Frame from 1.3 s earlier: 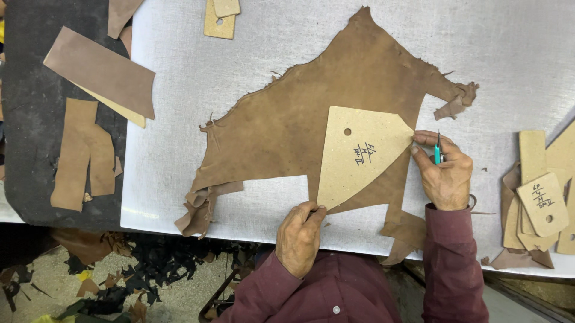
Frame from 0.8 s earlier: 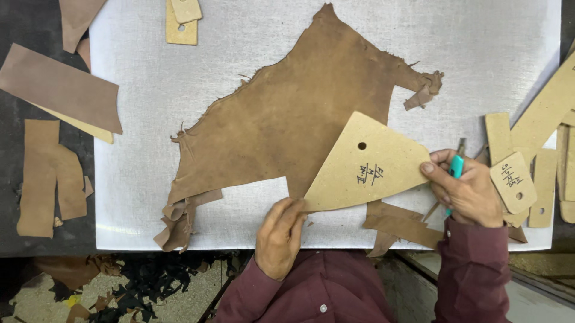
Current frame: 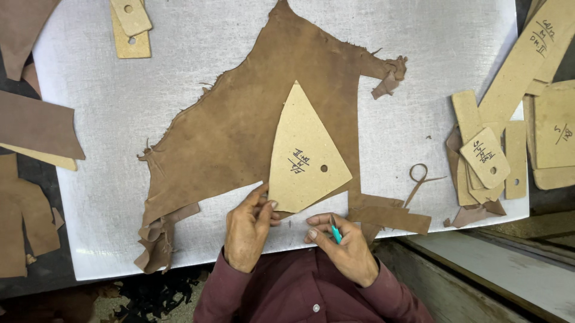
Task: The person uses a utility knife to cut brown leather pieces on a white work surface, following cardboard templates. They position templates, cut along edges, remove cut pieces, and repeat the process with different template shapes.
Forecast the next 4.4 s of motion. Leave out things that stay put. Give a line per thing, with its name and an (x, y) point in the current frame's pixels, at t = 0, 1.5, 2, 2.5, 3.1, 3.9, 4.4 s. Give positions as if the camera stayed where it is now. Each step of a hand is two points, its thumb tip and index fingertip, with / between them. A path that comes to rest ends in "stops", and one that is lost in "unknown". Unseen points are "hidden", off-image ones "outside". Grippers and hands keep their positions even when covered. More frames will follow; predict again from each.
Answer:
wide triangular cardboard template with writing: (303, 156) (444, 106) stops
teal utility knife: (336, 233) hidden hidden hidden (313, 220) (386, 193) (376, 200)
curved cardboard template with hole: hidden outside outside outside (270, 133) (342, 123) (339, 127)
curved pinkish-brown leather piece: (24, 29) outside outside outside (261, 138) (83, 155) (90, 168)
left hand: (273, 205)/(270, 184) (59, 35)/(3, 28) (45, 19)/outside outside (247, 183)/(249, 178) (58, 168)/(60, 155) (214, 207)/(191, 187)

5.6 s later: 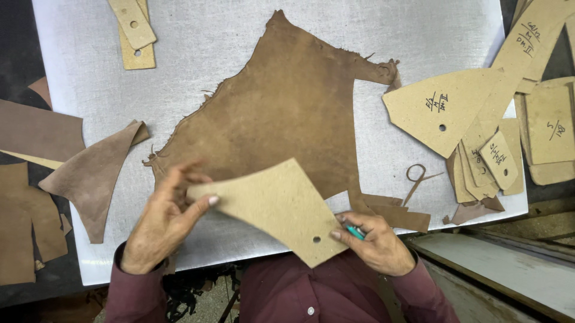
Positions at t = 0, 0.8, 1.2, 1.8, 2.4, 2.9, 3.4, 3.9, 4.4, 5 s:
teal utility knife: (356, 232) (359, 174) (378, 180) (368, 170) (352, 156) (386, 171) (356, 103) (315, 106) (319, 104) (359, 177)
curved cardboard template with hole: (279, 206) (322, 129) (310, 138) (295, 160) (278, 120) (272, 185) (278, 122) (240, 128) (237, 133) (250, 138)
left hand: (208, 201)/(206, 173) (310, 197)/(305, 181) (306, 198)/(298, 182) (262, 212)/(268, 201) (242, 214)/(238, 192) (260, 208)/(265, 183) (195, 198)/(169, 184) (144, 234)/(138, 226) (222, 221)/(203, 212) (257, 189)/(264, 173)
right hand: (334, 233)/(329, 220) (347, 176)/(354, 166) (355, 180)/(357, 161) (345, 168)/(346, 151) (329, 158)/(333, 163) (352, 175)/(354, 147) (334, 106)/(336, 96) (294, 106)/(301, 104) (299, 107)/(306, 100) (342, 177)/(336, 164)

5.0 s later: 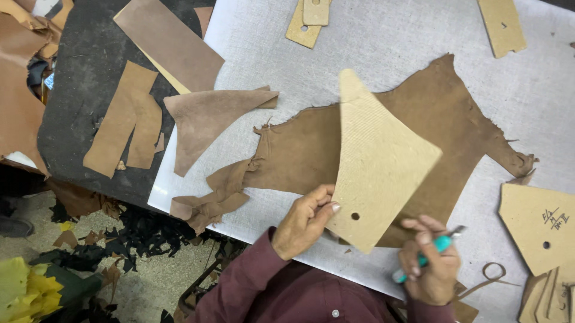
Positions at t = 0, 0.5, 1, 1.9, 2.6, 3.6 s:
teal utility knife: (438, 247) (439, 220) (393, 172) (374, 161) (397, 141) (429, 172)
curved cardboard template with hole: (377, 166) (384, 187) (346, 142) (334, 141) (331, 134) (331, 134)
left hand: (340, 206)/(349, 194) (311, 183)/(308, 161) (273, 177)/(264, 157) (272, 171)/(270, 164) (289, 211)/(275, 190) (310, 213)/(290, 193)
right hand: (419, 237)/(417, 221) (410, 212)/(413, 206) (370, 164)/(378, 165) (355, 162)/(379, 165) (386, 152)/(405, 145) (420, 183)/(425, 175)

